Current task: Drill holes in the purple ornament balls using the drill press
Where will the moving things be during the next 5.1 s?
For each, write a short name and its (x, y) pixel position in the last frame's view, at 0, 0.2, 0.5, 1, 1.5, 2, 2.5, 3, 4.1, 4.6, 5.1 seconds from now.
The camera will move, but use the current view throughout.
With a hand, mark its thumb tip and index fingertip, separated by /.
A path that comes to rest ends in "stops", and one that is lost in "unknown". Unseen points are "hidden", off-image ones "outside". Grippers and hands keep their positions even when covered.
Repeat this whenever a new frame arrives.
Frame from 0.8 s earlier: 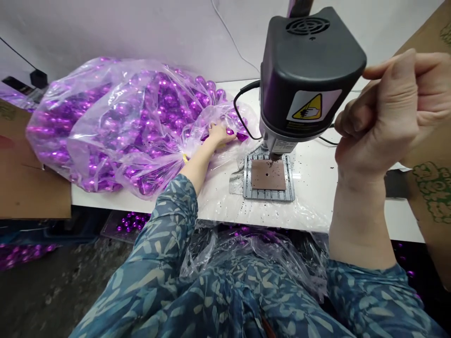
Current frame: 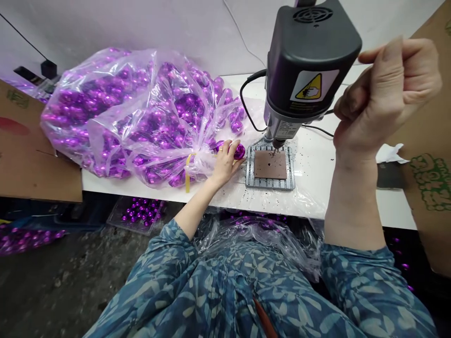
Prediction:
drill press feed lever: (330, 112) (331, 112) (330, 113) (329, 113) (329, 114) (330, 114) (329, 114) (326, 120) (320, 127) (329, 113) (329, 112)
purple ornament ball: (238, 151) (250, 158) (252, 156) (255, 153) (269, 155) (273, 159) (274, 160) (274, 159) (273, 161) (275, 176) (280, 228)
left hand: (244, 160)/(241, 144) (250, 154)/(252, 145) (246, 147)/(250, 147) (250, 143)/(249, 143) (265, 157)/(259, 147) (274, 168)/(267, 151) (277, 168)/(273, 152) (278, 167)/(270, 154) (279, 167)/(269, 154) (275, 187)/(268, 176) (241, 142)/(235, 139)
right hand: (421, 35)/(362, 66) outside/(360, 65) (413, 38)/(357, 66) (407, 39)/(358, 66) (403, 41)/(361, 66) (404, 43)/(358, 67) (405, 48)/(360, 70) (384, 80)/(349, 92) (347, 147)/(327, 140) (410, 38)/(360, 63) (411, 39)/(365, 65)

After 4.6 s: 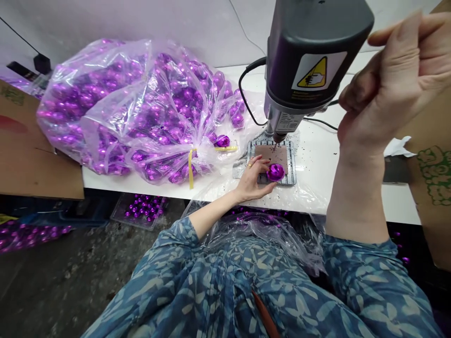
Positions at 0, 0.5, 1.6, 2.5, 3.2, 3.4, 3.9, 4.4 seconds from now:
drill press feed lever: (334, 102) (334, 102) (337, 99) (329, 110) (326, 117) (325, 119) (332, 104) (334, 103)
purple ornament ball: (276, 172) (281, 224) hidden hidden hidden hidden hidden hidden
purple ornament ball: (223, 142) (223, 140) (270, 150) (273, 154) (273, 154) (273, 155) (256, 188) (256, 188)
left hand: (276, 182)/(269, 171) (241, 136)/(235, 133) (271, 156)/(267, 144) (277, 161)/(269, 150) (277, 161)/(269, 150) (277, 160)/(269, 149) (257, 164)/(256, 159) (246, 123)/(246, 113)
right hand: (435, 6)/(372, 43) (436, 8)/(377, 45) outside/(383, 27) (392, 73)/(357, 84) (361, 137)/(338, 131) (367, 129)/(338, 126) (424, 27)/(366, 58) (421, 26)/(375, 57)

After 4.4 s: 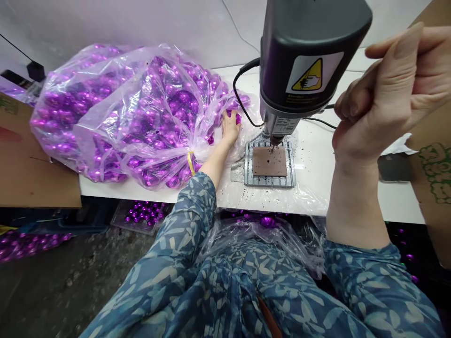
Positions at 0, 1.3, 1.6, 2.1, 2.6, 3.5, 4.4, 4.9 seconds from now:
drill press feed lever: (330, 106) (331, 109) (331, 109) (326, 114) (324, 118) (332, 102) (336, 94) (333, 101)
purple ornament ball: (235, 118) (267, 156) (271, 158) (271, 157) (271, 157) (267, 167) hidden hidden
left hand: (244, 125)/(243, 114) (270, 163)/(265, 148) (276, 165)/(271, 150) (277, 166)/(270, 150) (277, 165)/(270, 150) (277, 176)/(267, 161) unknown
right hand: (422, 24)/(372, 57) (419, 29)/(366, 58) (422, 29)/(367, 61) (391, 81)/(352, 90) (369, 126)/(341, 122) outside/(364, 37) outside/(371, 36) outside/(378, 34)

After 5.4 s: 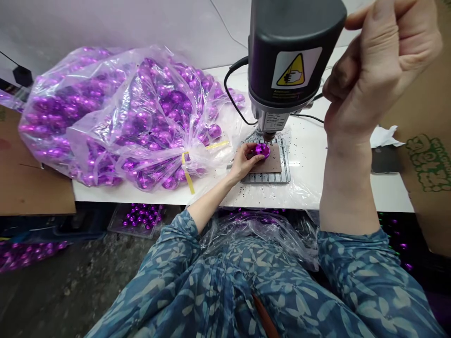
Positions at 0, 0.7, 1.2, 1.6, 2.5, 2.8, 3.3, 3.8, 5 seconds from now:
drill press feed lever: (319, 96) (312, 108) (310, 116) (316, 97) (318, 97) (318, 96) (320, 95) (318, 97) (319, 99)
purple ornament ball: (262, 150) (265, 154) (266, 154) (267, 165) hidden hidden hidden hidden hidden
purple ornament ball: (215, 132) (215, 132) (215, 132) (215, 132) (212, 128) (215, 112) (228, 120) (246, 147) (269, 154)
left hand: (264, 155)/(257, 145) (270, 162)/(264, 148) (270, 162)/(264, 149) (270, 175)/(259, 163) (221, 134)/(225, 126) (222, 121)/(224, 114) (229, 117)/(229, 116) (247, 141)/(246, 139) (270, 161)/(262, 147)
right hand: outside/(351, 31) (367, 75)/(335, 88) (339, 132)/(320, 127) outside/(350, 33) outside/(349, 38) outside/(350, 38) outside/(349, 39) outside/(349, 39) outside/(343, 39)

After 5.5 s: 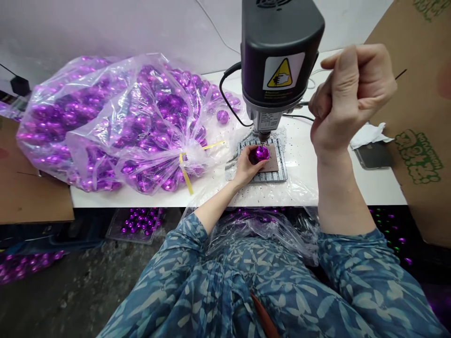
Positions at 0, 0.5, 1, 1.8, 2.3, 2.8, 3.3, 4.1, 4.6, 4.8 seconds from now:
drill press feed lever: (304, 103) (301, 109) (300, 112) (305, 92) (308, 90) (308, 92) (306, 95) (306, 99) stops
purple ornament ball: (261, 154) (259, 153) (259, 153) (267, 206) hidden hidden hidden hidden hidden hidden
purple ornament ball: (223, 116) (223, 116) (223, 116) (222, 116) (225, 122) (230, 131) (238, 143) (254, 147) (259, 151) (259, 151)
left hand: (269, 160)/(259, 147) (269, 160)/(260, 148) (270, 160)/(260, 148) (228, 129)/(231, 121) (222, 106)/(226, 109) unknown
right hand: (357, 50)/(323, 75) (343, 102)/(317, 106) (338, 109)/(315, 113) outside/(333, 36) outside/(331, 38) (363, 0)/(328, 37) (377, 2)/(330, 43) (355, 1)/(328, 47) (362, 13)/(324, 51) (371, 19)/(328, 49)

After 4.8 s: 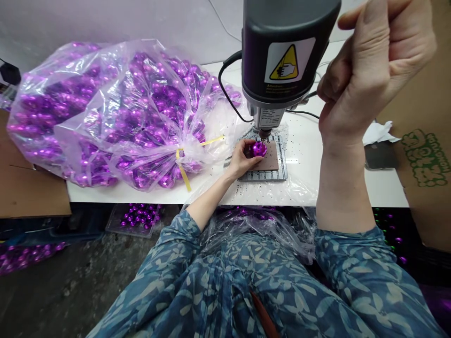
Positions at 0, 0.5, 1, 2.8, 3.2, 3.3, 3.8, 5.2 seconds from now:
drill press feed lever: (313, 94) (312, 94) (308, 102) hidden (313, 81) (313, 84) (313, 89) (314, 92)
purple ornament ball: (259, 149) (261, 151) (259, 150) (248, 186) hidden hidden hidden hidden
purple ornament ball: hidden hidden hidden hidden (231, 119) (228, 127) (237, 147) (260, 150)
right hand: outside/(341, 35) outside/(347, 28) (357, 76)/(329, 85) unknown

